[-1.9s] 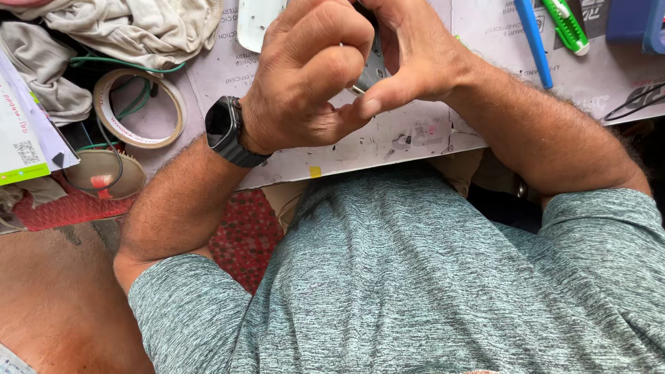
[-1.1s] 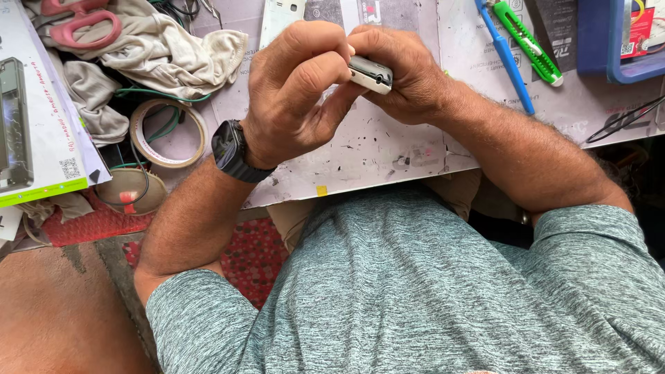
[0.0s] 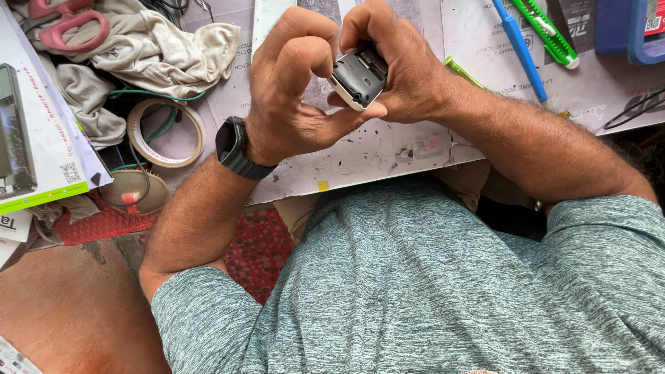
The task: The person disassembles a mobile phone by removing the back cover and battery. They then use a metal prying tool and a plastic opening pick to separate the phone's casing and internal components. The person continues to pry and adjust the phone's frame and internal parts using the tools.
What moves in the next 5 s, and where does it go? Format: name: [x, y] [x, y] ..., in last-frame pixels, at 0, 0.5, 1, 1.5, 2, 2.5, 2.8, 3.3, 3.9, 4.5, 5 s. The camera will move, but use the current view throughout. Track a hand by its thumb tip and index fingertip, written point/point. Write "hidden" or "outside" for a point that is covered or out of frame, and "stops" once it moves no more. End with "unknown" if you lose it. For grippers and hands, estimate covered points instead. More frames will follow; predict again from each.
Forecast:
black and white mobile phone: [361, 75] [356, 53] [353, 37] [356, 43] [358, 44] [360, 33] [360, 31] [361, 34] [359, 40] [359, 51] [355, 55]
left hand: [385, 107]/[327, 69] [369, 74]/[317, 37] [368, 61]/[333, 21] [367, 65]/[348, 33] [358, 79]/[347, 39] [334, 68]/[345, 22] [335, 61]/[345, 17] [335, 66]/[342, 19] [329, 65]/[346, 30] [337, 66]/[349, 45] [333, 67]/[345, 45]
right hand: [332, 114]/[348, 47] [351, 97]/[344, 28] [355, 79]/[329, 21] [366, 80]/[332, 29] [362, 89]/[339, 19] [358, 82]/[361, 11] unknown

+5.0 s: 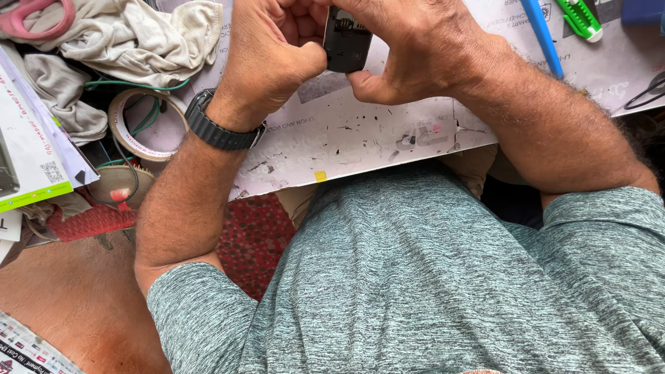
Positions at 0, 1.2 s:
right hand: [359, 66]/[335, 8] [362, 76]/[329, 24]

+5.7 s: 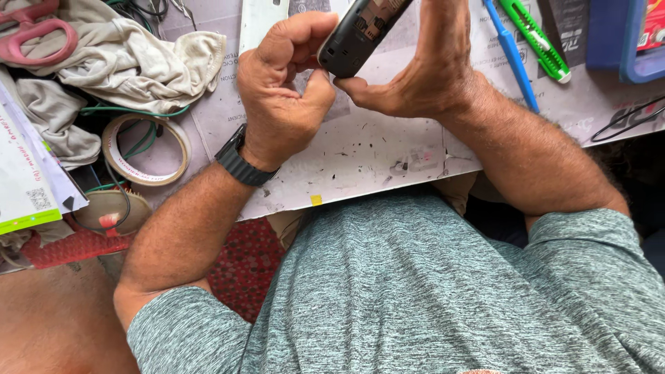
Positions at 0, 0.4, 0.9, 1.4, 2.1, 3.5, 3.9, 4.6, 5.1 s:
black and white mobile phone: [372, 23] [398, 31] [389, 24] [375, 23] [378, 27] [344, 33] [355, 54] [355, 66] [354, 74]
left hand: [324, 66]/[328, 22] [342, 88]/[309, 9] [334, 84]/[293, 12] [328, 75]/[293, 6] [332, 70]/[304, 6] [325, 38]/[321, 24] [331, 39]/[325, 30] [343, 42]/[341, 38] [340, 39]/[344, 46]
right hand: [360, 74]/outside [363, 89]/outside [367, 85]/outside [359, 86]/outside [366, 86]/outside [358, 40]/[352, 54] [356, 45]/[365, 76] [363, 84]/[348, 61] [358, 72]/[343, 62]

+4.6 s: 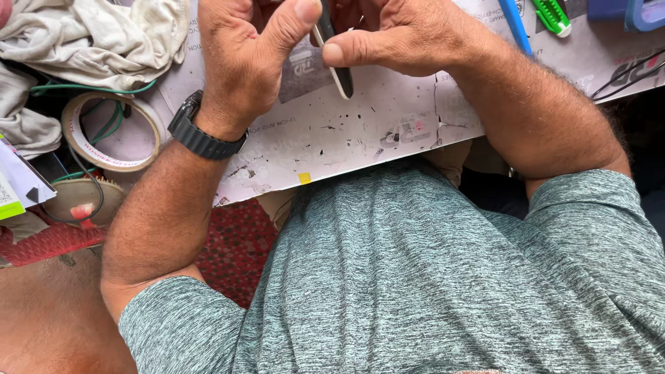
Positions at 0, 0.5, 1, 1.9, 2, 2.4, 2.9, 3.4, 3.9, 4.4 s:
black and white mobile phone: [328, 36] [328, 46] [338, 37] [345, 39] [345, 42] [343, 42] [337, 46] [333, 45] [339, 40] [352, 57]
left hand: [311, 9]/[309, 4] [305, 5]/[314, 13] [321, 11]/[300, 4] [349, 100]/[352, 76] [353, 104]/[352, 79] [352, 105]/[355, 80] [358, 102]/[346, 84] [361, 101]/[347, 85] [362, 98]/[353, 78] [368, 91]/[352, 70]
right hand: [340, 57]/[322, 30] [332, 44]/[316, 31] [341, 7]/[330, 17] [337, 15]/[335, 39] [338, 24]/[323, 36] [336, 25]/[344, 55] [333, 30]/[340, 58] [334, 32]/[339, 56] stops

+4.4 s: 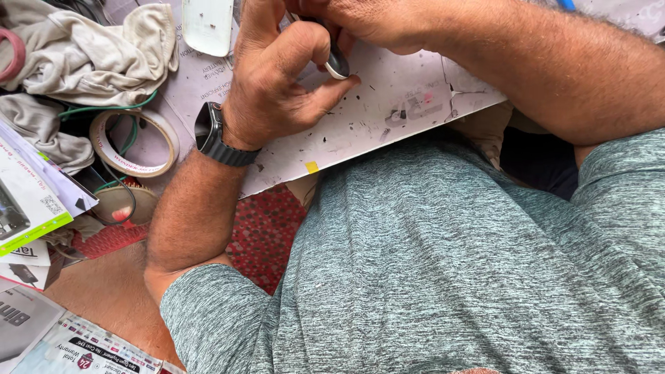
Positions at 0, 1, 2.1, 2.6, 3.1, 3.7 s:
black and white mobile phone: [326, 42] [315, 17] [268, 12] [300, 15] [307, 18] [306, 21]
flat metal prying tool: hidden hidden hidden hidden [304, 39] [363, 50]
left hand: [347, 78]/[316, 62] [332, 56]/[270, 7] outside outside outside [268, 7]/[285, 3]
right hand: [308, 15]/[320, 36] [304, 10]/[309, 24] unknown

